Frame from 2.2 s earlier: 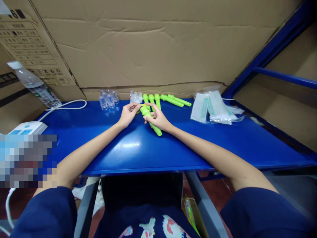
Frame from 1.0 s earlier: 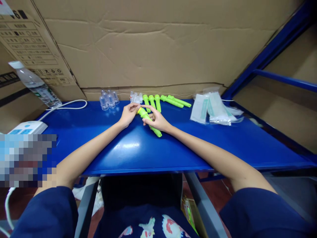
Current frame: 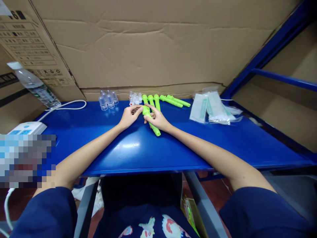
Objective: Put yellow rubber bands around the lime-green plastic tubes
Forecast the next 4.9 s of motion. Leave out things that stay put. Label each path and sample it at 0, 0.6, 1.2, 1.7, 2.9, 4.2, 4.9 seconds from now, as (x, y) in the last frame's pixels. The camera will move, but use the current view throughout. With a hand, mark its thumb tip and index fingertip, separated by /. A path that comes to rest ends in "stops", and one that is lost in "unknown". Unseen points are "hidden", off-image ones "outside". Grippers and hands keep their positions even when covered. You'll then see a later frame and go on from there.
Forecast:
left hand: (145, 108)/(146, 108) (145, 109)/(145, 108) (145, 109)/(146, 108) (146, 110)/(146, 107) (143, 111)/(147, 107) (144, 110)/(148, 104) (149, 116)/(148, 104)
right hand: (143, 118)/(143, 105) (143, 118)/(144, 106) (144, 118)/(144, 104) (143, 118)/(145, 107) (142, 116)/(150, 110) (143, 115)/(147, 106) (144, 113)/(152, 108)

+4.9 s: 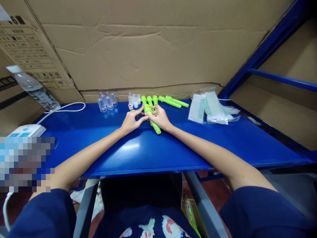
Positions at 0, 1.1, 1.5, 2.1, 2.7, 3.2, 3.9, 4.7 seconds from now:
left hand: (148, 117)/(147, 105) (148, 118)/(142, 109) (150, 122)/(145, 118) (147, 117)/(145, 105) (144, 117)/(145, 111) (142, 116)/(143, 111) (145, 118)/(148, 107) (142, 113)/(141, 113)

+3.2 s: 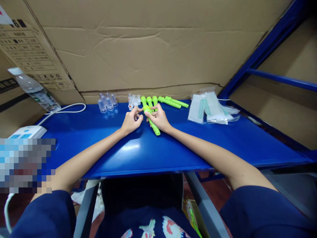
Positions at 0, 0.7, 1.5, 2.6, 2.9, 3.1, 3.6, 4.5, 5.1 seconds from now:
left hand: (142, 116)/(143, 112) (145, 119)/(148, 108) (142, 114)/(141, 114) (143, 113)/(143, 110) (144, 115)/(145, 108) (144, 117)/(145, 107) (143, 113)/(143, 104) (145, 114)/(142, 110) (145, 115)/(143, 111)
right hand: (143, 113)/(151, 110) (144, 111)/(152, 109) (142, 114)/(148, 110) (144, 113)/(151, 107) (144, 113)/(149, 106) (145, 113)/(149, 107) (144, 113)/(150, 104) (141, 117)/(148, 111) (141, 119)/(147, 111)

